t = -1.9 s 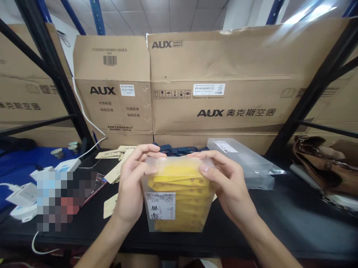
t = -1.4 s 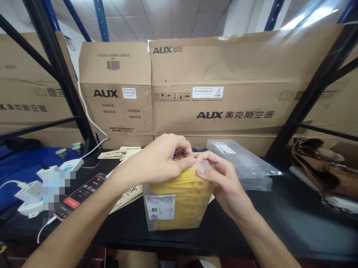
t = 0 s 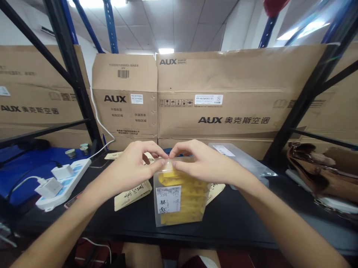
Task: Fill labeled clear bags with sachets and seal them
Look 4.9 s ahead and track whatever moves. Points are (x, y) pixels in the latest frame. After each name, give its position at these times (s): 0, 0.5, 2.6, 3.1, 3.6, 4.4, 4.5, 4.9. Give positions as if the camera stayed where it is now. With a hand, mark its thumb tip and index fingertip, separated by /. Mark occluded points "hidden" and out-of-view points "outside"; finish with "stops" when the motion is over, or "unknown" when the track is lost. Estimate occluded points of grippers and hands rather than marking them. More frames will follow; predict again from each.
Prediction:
clear bag of yellow sachets: (181, 192) (182, 190) hidden (266, 194) (245, 172) stops
clear labeled zip bag: (242, 159) (242, 159) (246, 160) (253, 155) (232, 184) (144, 145) (145, 144) (150, 148)
stack of empty clear bags: (251, 171) (251, 171) (248, 173) (253, 163) (251, 160) stops
bunch of beige sachets: (132, 196) (132, 196) (132, 196) (132, 196) (132, 196) (132, 196) (132, 196) (147, 187)
left hand: (168, 160)/(170, 161) (175, 153)/(172, 166) (239, 180)/(246, 163) (240, 165)/(247, 157) (212, 201)/(227, 196) (133, 175)/(137, 166) (134, 175)/(138, 166) (127, 169)/(138, 166)

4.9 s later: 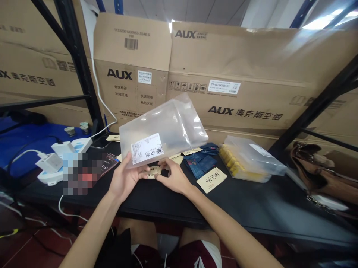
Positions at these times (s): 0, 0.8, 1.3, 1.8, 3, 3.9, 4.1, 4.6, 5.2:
clear labeled zip bag: (162, 132) (145, 142) (173, 163) (188, 190) (177, 168) (197, 204) (192, 190) (136, 143) (152, 147)
bunch of beige sachets: (154, 172) (197, 135) (166, 155) (157, 160) (143, 159) (159, 168) (150, 166) (105, 158) (117, 157)
bunch of beige sachets: (211, 179) (211, 179) (211, 179) (211, 179) (207, 184) (172, 172) (160, 162) (112, 155) (124, 154)
left hand: (135, 152)/(144, 151) (120, 152)/(125, 151) (148, 165)/(148, 160) (157, 172)/(160, 162) (143, 163)/(142, 159) (156, 171)/(159, 165) (155, 171)/(156, 162) (118, 159)/(113, 159) (126, 159)/(122, 157)
right hand: (155, 177)/(158, 169) (203, 144)/(209, 134) (174, 165)/(174, 160) (158, 172)/(152, 175) (219, 189)/(209, 178) (165, 192)/(166, 189) (154, 179)/(156, 183) (181, 163)/(172, 157) (182, 168)/(176, 156)

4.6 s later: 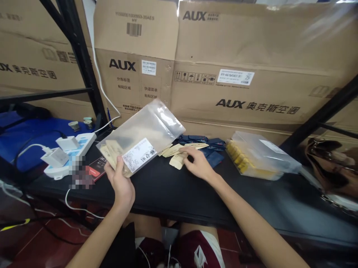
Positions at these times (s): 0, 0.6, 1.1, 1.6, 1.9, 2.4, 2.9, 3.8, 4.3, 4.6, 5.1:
clear labeled zip bag: (141, 138) (157, 143) (169, 153) (191, 175) (199, 184) (145, 139) (160, 145) (162, 147) (164, 149) (180, 163) (192, 176)
bunch of beige sachets: (109, 153) (121, 153) (131, 153) (154, 161) (160, 165) (117, 151) (124, 152) (125, 153) (126, 153) (144, 156) (155, 159)
bunch of beige sachets: (116, 150) (128, 150) (139, 150) (160, 161) (166, 168) hidden hidden hidden hidden hidden hidden
bunch of beige sachets: (178, 160) (186, 157) (192, 151) (171, 160) (168, 164) (124, 146) (132, 148) (134, 150) (135, 150) (153, 153) (164, 156)
bunch of beige sachets: hidden hidden hidden hidden hidden (169, 158) (170, 167) (183, 166) (225, 136) (194, 164) (174, 160)
left hand: (122, 155)/(117, 154) (131, 155)/(127, 153) (140, 157)/(134, 152) (164, 168)/(155, 155) (169, 175)/(161, 159) (128, 153)/(126, 153) (137, 155)/(131, 154) (137, 157)/(130, 155) (138, 157)/(130, 155) (152, 161)/(143, 155) (168, 176)/(155, 156)
right hand: (186, 159)/(177, 153) (188, 165)/(182, 152) (201, 154)/(201, 141) (171, 171)/(178, 171) (169, 166)/(171, 176) (200, 145)/(197, 144) (176, 171)/(169, 166) (174, 170)/(173, 155) (210, 143)/(215, 133) (190, 179)/(186, 163) (173, 180)/(168, 172)

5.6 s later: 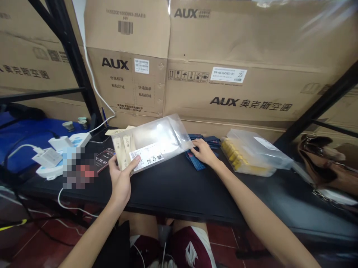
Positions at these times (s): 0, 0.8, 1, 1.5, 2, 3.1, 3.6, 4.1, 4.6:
clear labeled zip bag: (152, 144) (154, 144) (156, 144) (173, 158) (174, 159) (152, 140) (153, 141) (154, 141) (160, 146)
bunch of beige sachets: (118, 150) (118, 151) (120, 151) (138, 154) (138, 154) (116, 153) (116, 153) (117, 153) (123, 153)
bunch of beige sachets: (128, 147) (128, 147) (130, 147) (149, 151) (147, 150) hidden hidden hidden hidden
bunch of beige sachets: (133, 146) (133, 146) (135, 145) (154, 150) hidden hidden hidden hidden hidden
bunch of beige sachets: (189, 144) (184, 147) (203, 134) (183, 151) (157, 148) (130, 140) (131, 140) (133, 140) (142, 143)
bunch of beige sachets: hidden hidden hidden hidden hidden (161, 163) (177, 159) (188, 150) (215, 128)
left hand: (140, 156)/(123, 152) (140, 156)/(125, 152) (141, 157)/(126, 152) (153, 166)/(138, 151) (153, 164)/(142, 151) (137, 155)/(126, 148) (137, 155)/(126, 148) (138, 156)/(127, 149) (144, 158)/(130, 150)
right hand: (191, 147)/(189, 148) (180, 156)/(179, 145) (204, 139)/(209, 124) (180, 158)/(182, 155) (179, 155)/(174, 150) (168, 167)/(153, 164) (175, 166)/(173, 155) (186, 156)/(184, 144) (206, 138)/(213, 121)

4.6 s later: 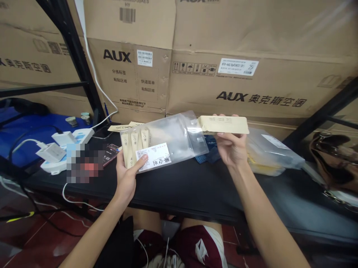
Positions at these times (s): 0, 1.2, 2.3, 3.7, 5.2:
clear labeled zip bag: (163, 142) (131, 129) (149, 133) (167, 144) (150, 136)
bunch of beige sachets: (125, 149) (98, 152) (111, 150) (128, 150) (110, 151)
bunch of beige sachets: (223, 124) (116, 134) (131, 136) (150, 139) hidden
bunch of beige sachets: hidden (161, 142) (177, 148) (158, 138) (138, 133)
left hand: (147, 154)/(133, 146) (123, 150)/(110, 144) (133, 150)/(121, 144) (144, 155)/(134, 146) (134, 153)/(117, 144)
right hand: (213, 134)/(220, 116) (168, 161)/(158, 152) (186, 153)/(177, 144) (187, 135)/(183, 133) (207, 129)/(211, 114)

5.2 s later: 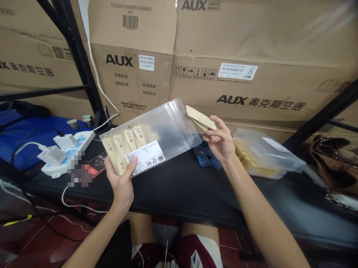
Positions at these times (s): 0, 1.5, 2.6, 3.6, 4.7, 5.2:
clear labeled zip bag: (151, 139) (102, 106) (158, 144) (174, 152) (138, 134) (145, 137)
bunch of beige sachets: (111, 154) (60, 147) (119, 153) (136, 153) (103, 154) (108, 154)
bunch of beige sachets: (139, 136) (85, 114) (146, 138) (164, 143) (124, 133) (132, 133)
bunch of beige sachets: (201, 119) (94, 113) (153, 137) (168, 143) hidden hidden
bunch of beige sachets: hidden (137, 151) (211, 125) (180, 141) (132, 126) (141, 128)
bunch of beige sachets: hidden (145, 139) hidden hidden hidden (162, 174)
left hand: (135, 157)/(118, 147) (91, 143)/(80, 131) (140, 156)/(126, 147) (152, 163)/(140, 150) (126, 154)/(116, 147) (130, 154)/(118, 148)
right hand: (207, 133)/(211, 118) (158, 159)/(152, 156) (216, 130)/(223, 117) (179, 150)/(184, 155) (156, 166)/(150, 157) (160, 161)/(161, 155)

